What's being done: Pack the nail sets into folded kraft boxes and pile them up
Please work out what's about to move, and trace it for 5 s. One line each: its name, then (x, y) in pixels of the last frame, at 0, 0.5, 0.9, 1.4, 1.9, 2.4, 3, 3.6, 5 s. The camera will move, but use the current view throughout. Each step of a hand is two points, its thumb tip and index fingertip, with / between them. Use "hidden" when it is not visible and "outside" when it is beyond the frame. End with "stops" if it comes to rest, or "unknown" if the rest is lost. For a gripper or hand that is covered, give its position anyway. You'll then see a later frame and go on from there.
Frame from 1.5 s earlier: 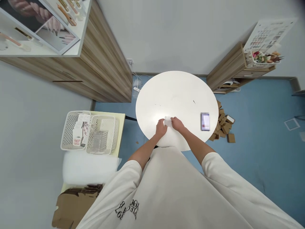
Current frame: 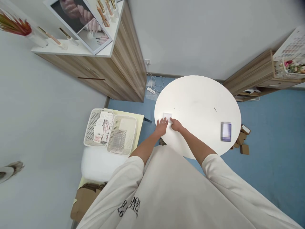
brown kraft folding box: (85, 202) (85, 202) (85, 202) (85, 202) (85, 202) (85, 202) (85, 202) (96, 202) (90, 208)
left hand: (164, 129)/(169, 120) (166, 128)/(170, 120) (171, 135)/(174, 127) (187, 160)/(187, 151) (175, 174)/(174, 164) (128, 200)/(125, 192) (112, 214)/(107, 209) (109, 216)/(107, 211) outside/(97, 223)
right hand: (172, 125)/(170, 118) (183, 134)/(181, 128) (189, 138)/(187, 132) (199, 157)/(196, 151) (187, 167)/(183, 161) (141, 187)/(138, 180) (108, 205)/(104, 202) (108, 206)/(104, 206) (99, 216)/(93, 217)

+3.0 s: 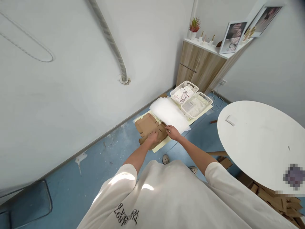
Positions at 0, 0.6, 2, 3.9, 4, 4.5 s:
brown kraft folding box: (149, 128) (149, 128) (154, 125) (257, 138) (256, 138) (247, 139)
left hand: (162, 140)/(158, 136) (159, 140)/(158, 137) (163, 133)/(164, 131) (257, 144)/(253, 143) (253, 143)/(250, 142) (242, 141)/(242, 141)
right hand: (168, 131)/(165, 128) (165, 133)/(161, 131) (169, 128)/(165, 126) (269, 154)/(264, 150) (266, 154)/(260, 150) (255, 152)/(250, 151)

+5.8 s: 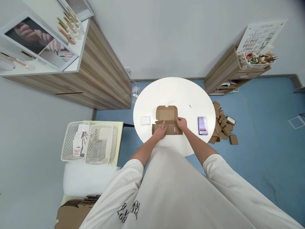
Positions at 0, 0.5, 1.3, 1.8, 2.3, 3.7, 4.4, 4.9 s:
left hand: (165, 135)/(169, 126) (164, 135)/(167, 129) (160, 137)/(165, 129) (155, 134)/(154, 125) (156, 134)/(157, 127) (159, 136)/(161, 133) (160, 137)/(163, 126) (159, 137)/(164, 125)
right hand: (177, 119)/(175, 120) (178, 121)/(177, 121) (171, 135)/(172, 123) (171, 134)/(172, 123) (170, 135)/(172, 123) (171, 135)/(171, 123) (172, 135)/(172, 124) (181, 135)/(182, 126)

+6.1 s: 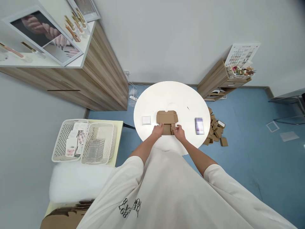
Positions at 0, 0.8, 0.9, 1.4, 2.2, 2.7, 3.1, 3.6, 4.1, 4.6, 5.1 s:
white wrapped nail set: (146, 120) (146, 120) (146, 120) (146, 120) (146, 120) (147, 120) (148, 120) (167, 128) (171, 130) stops
left hand: (160, 136)/(165, 125) (160, 136)/(165, 125) (160, 136)/(165, 125) (160, 136)/(165, 125) (158, 128)/(158, 122) (146, 122)/(141, 121) (148, 122)/(145, 120) (163, 130)/(164, 126) (168, 132)/(169, 128) (167, 137)/(171, 132) (165, 132)/(168, 129)
right hand: (175, 130)/(176, 126) (175, 131)/(175, 131) (175, 130)/(175, 131) (173, 135)/(171, 126) stops

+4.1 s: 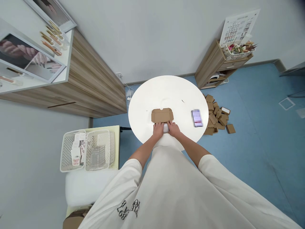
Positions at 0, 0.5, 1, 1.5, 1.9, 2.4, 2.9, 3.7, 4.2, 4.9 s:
left hand: (163, 129)/(165, 125) (163, 134)/(166, 129) (160, 130)/(162, 127) (153, 121)/(149, 116) (150, 117)/(151, 116) (146, 115)/(153, 117) (154, 124)/(155, 123) (155, 136)/(156, 129) (157, 133)/(154, 123) (155, 123)/(157, 120)
right hand: (169, 132)/(167, 123) (168, 132)/(167, 122) (168, 131)/(167, 123) (171, 119)/(173, 112) (172, 115)/(173, 113) (175, 113)/(170, 113) (171, 121)/(169, 120) (169, 133)/(169, 127) (170, 131)/(171, 121) (173, 123)/(171, 118)

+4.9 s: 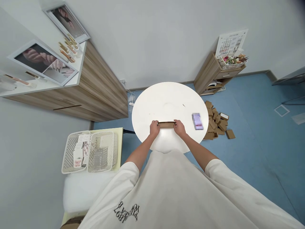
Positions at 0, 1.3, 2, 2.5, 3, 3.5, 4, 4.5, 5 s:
brown kraft folding box: (166, 125) (165, 125) (164, 132) (164, 134) (174, 131) (207, 131) (238, 125) (231, 134) hidden
left hand: (158, 125)/(160, 122) (159, 135)/(158, 123) (157, 141)/(158, 133) (158, 140)/(155, 131) (166, 139)/(165, 129) (198, 138)/(198, 128) (229, 132)/(227, 122) (220, 134)/(219, 127) (205, 133)/(203, 125)
right hand: (175, 125)/(173, 120) (171, 132)/(173, 122) (173, 135)/(172, 134) (170, 138)/(170, 135) (181, 138)/(181, 135) (218, 139)/(216, 135) (246, 134)/(245, 131) (234, 137)/(230, 134) (217, 133)/(214, 130)

